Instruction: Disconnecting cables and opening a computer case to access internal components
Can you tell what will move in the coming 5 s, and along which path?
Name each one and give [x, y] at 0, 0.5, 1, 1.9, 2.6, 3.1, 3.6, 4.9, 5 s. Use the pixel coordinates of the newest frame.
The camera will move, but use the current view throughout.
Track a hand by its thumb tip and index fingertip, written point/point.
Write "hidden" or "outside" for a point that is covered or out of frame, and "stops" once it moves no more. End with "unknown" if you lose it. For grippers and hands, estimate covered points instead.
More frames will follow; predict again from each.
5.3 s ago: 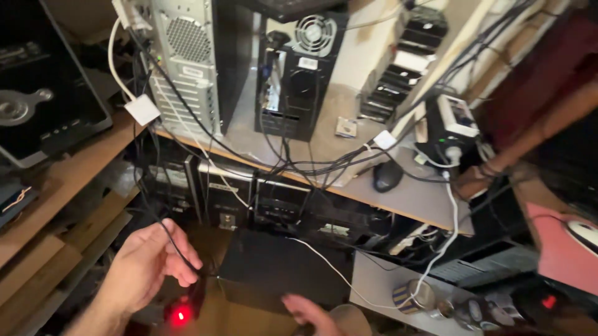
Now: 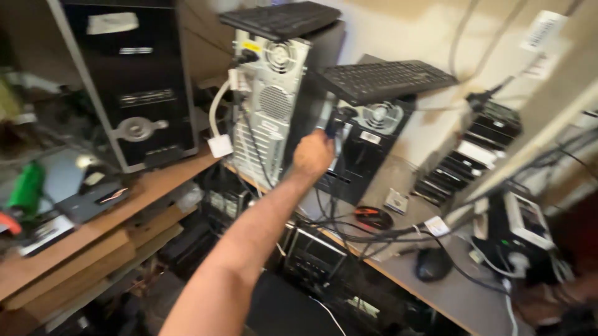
VGA cable with blue plug: [332, 131] [326, 132] [283, 220] [259, 181] [245, 172] [248, 170] stops
white video adapter: [221, 146] [221, 146] [221, 146] [241, 149] [236, 151] [236, 152] [235, 151] [239, 154] [240, 154]
left hand: [330, 141]/[325, 142] [323, 140]/[317, 142] [290, 234]/[284, 238] [239, 143]/[241, 148] [236, 147]/[236, 146] [237, 150]/[235, 147] [237, 150]/[233, 148] [238, 151]/[238, 149] [241, 153]/[239, 150]

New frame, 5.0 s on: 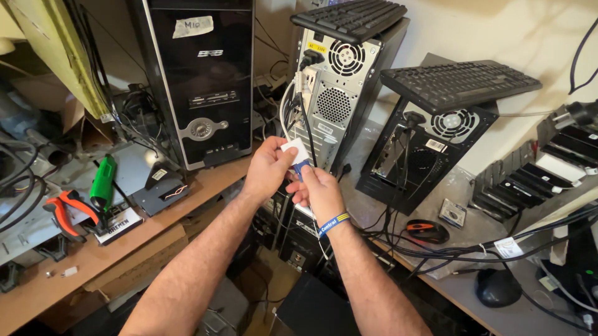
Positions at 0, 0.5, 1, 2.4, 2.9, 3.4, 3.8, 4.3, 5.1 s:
slim black computer case: [316, 308] [316, 308] [316, 308] [316, 308] [316, 308] [316, 308] outside outside outside
left hand: [295, 150]/[292, 147] [296, 152]/[285, 147] [286, 280]/[286, 274] unknown
right hand: [304, 167]/[296, 174] [298, 174]/[307, 170] outside unknown

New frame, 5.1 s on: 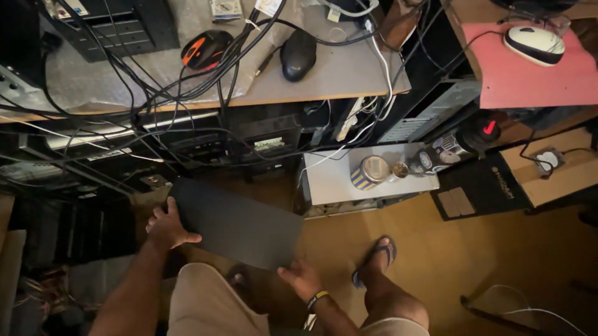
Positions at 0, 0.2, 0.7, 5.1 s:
slim black computer case: [236, 224] [244, 230] [274, 246] outside
left hand: [201, 239]/[169, 197] [209, 242]/[179, 201] [241, 245]/[215, 227] outside
right hand: [280, 270]/[287, 258] [291, 273]/[298, 269] [321, 258]/[335, 255] unknown

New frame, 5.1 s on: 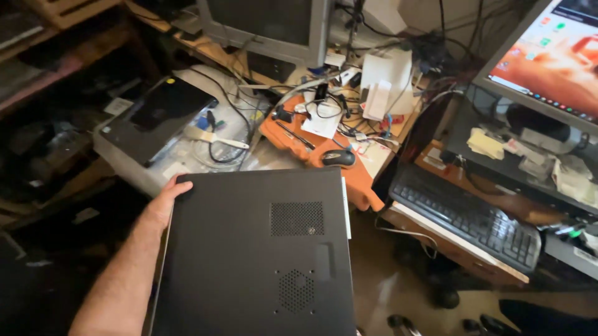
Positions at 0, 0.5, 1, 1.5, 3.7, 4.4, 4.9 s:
slim black computer case: [257, 257] [261, 249] [253, 255] [256, 257] hidden hidden outside
left hand: [192, 187]/[192, 174] [229, 161]/[222, 153] outside [168, 331]/[204, 311] unknown

